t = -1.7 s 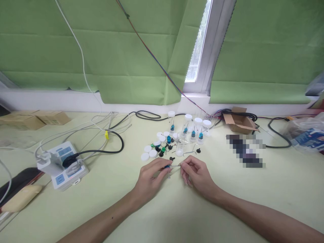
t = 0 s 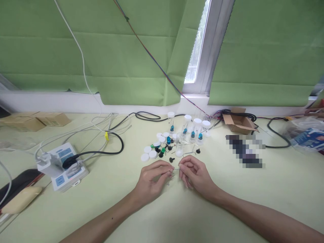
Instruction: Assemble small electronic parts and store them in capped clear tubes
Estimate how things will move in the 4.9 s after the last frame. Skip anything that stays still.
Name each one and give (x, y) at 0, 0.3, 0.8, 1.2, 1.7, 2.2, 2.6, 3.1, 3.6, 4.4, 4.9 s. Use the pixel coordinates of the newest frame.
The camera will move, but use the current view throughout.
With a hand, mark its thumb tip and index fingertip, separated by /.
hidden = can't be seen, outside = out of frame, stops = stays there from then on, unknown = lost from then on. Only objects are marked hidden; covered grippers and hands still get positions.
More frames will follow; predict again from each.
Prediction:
blue component with thin metal rods: (169, 175) (167, 174) (167, 174) (168, 175) (169, 175) (168, 175) (167, 171) (169, 175) (171, 181) (165, 169) (166, 170)
left hand: (169, 173)/(177, 172) (170, 170)/(177, 172) (169, 170)/(176, 173) (170, 171)/(178, 173) (170, 173)/(177, 172) (171, 171)/(177, 173) (171, 167)/(174, 173) (172, 171)/(177, 175) (170, 177)/(179, 175) (170, 165)/(171, 176) (172, 167)/(173, 176)
right hand: (180, 165)/(180, 167) (179, 166)/(180, 167) (178, 166)/(181, 169) (179, 164)/(183, 173) (179, 165)/(185, 178) (179, 165)/(179, 171) (179, 167)/(177, 168) (180, 164)/(181, 172) (179, 163)/(182, 175) (179, 166)/(181, 163) (179, 165)/(181, 166)

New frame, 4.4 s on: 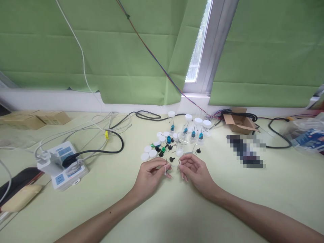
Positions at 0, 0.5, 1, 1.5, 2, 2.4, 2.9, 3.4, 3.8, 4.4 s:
left hand: (170, 165)/(172, 175) (172, 166)/(173, 175) (171, 167)/(173, 173) (171, 166)/(174, 172) (170, 164)/(173, 168) (172, 166)/(174, 172) stops
right hand: (179, 165)/(181, 163) (180, 165)/(181, 166) (179, 165)/(182, 171) (179, 165)/(179, 167) (179, 169)/(176, 164) (180, 166)/(177, 170) (180, 163)/(180, 166) (179, 169)/(178, 166) (179, 168)/(179, 170) (179, 168)/(181, 177)

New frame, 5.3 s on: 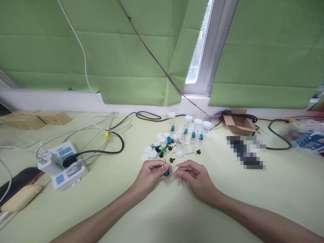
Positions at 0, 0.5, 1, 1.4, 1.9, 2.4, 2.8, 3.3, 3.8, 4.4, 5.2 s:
left hand: (170, 166)/(172, 172) (173, 169)/(175, 176) (173, 168)/(175, 175) (171, 166)/(172, 173) (171, 167)/(173, 174) (171, 167)/(173, 174) (171, 167)/(173, 174) (171, 168)/(174, 167) (172, 166)/(176, 166) (170, 164)/(171, 176) (175, 170)/(175, 173)
right hand: (179, 172)/(177, 169) (179, 168)/(181, 177) (181, 167)/(179, 167) (180, 169)/(177, 165) (180, 170)/(177, 166) (180, 168)/(178, 167) (180, 168)/(180, 174) (182, 168)/(181, 176) (182, 166)/(181, 174) (181, 167)/(180, 175) (182, 167)/(184, 177)

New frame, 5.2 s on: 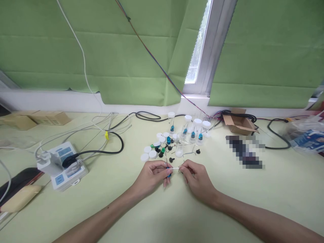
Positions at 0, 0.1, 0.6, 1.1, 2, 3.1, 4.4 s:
blue component with thin metal rods: (169, 175) (169, 175) (168, 174) (164, 166) stops
small metal hex key: (176, 169) (176, 169) (175, 168) (178, 162) (177, 164) (176, 162) (176, 162)
black round knob with stem: (161, 155) (161, 155) (161, 155) (161, 155) (161, 155) (161, 155) (157, 167)
black round knob with stem: hidden hidden hidden (183, 171) hidden (190, 163) (190, 163)
left hand: (174, 170)/(174, 173) (174, 170)/(174, 173) (173, 168)/(171, 172) (169, 166)/(168, 168) (166, 164)/(167, 162) (155, 155)/(158, 153) (159, 164)/(157, 172)
right hand: (181, 167)/(184, 176) (181, 167)/(184, 177) (181, 167)/(180, 176) (182, 162)/(180, 164) (181, 165)/(177, 165) (179, 175)/(169, 171) (175, 181)/(166, 171)

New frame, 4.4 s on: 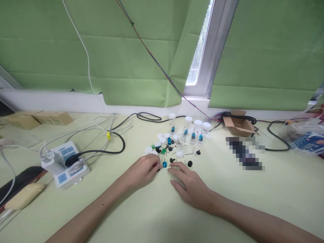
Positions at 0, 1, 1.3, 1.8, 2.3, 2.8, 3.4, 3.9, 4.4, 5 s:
blue component with thin metal rods: (165, 165) (165, 165) (165, 165) (163, 165) (163, 164) (166, 165) (169, 168) (173, 175) stops
black round knob with stem: (158, 167) (165, 177) (167, 179) (169, 182) (175, 180) (177, 177) stops
left hand: (160, 164)/(158, 172) (165, 171)/(160, 169) (168, 169)/(169, 164) (167, 167)/(167, 168) (168, 165)/(167, 166) (166, 161)/(167, 163) (169, 164)/(170, 166) (172, 172)/(173, 173) (174, 175)/(174, 176) (174, 177)/(177, 178)
right hand: (175, 181)/(167, 171) (174, 182)/(166, 176) (175, 183)/(166, 178) (173, 184)/(169, 184) (175, 181)/(172, 185) (175, 179)/(173, 181) (176, 179)/(175, 179) (174, 179)/(176, 173) (174, 180)/(174, 177) (175, 180)/(173, 174)

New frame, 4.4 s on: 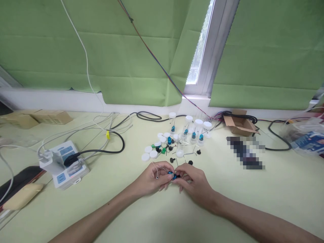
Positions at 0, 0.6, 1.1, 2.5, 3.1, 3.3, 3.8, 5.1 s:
blue component with thin metal rods: (171, 174) (172, 175) (170, 173) (171, 167) (173, 166) (172, 167) (171, 168) (170, 170)
black round knob with stem: (177, 176) (178, 176) (177, 176) (180, 167) (180, 166) (180, 166) (179, 168) (178, 168)
left hand: (174, 175)/(174, 176) (174, 177)/(177, 178) (174, 175)/(175, 175) (173, 170)/(177, 166) (169, 168)/(175, 163) (164, 160)/(176, 164) (169, 165)/(173, 163) (176, 177)/(175, 181)
right hand: (174, 180)/(174, 177) (175, 180)/(174, 174) (175, 180)/(173, 175) (180, 172)/(178, 166) (181, 169)/(178, 167) (180, 170)/(178, 167) (179, 170)/(176, 169) (179, 172)/(177, 169)

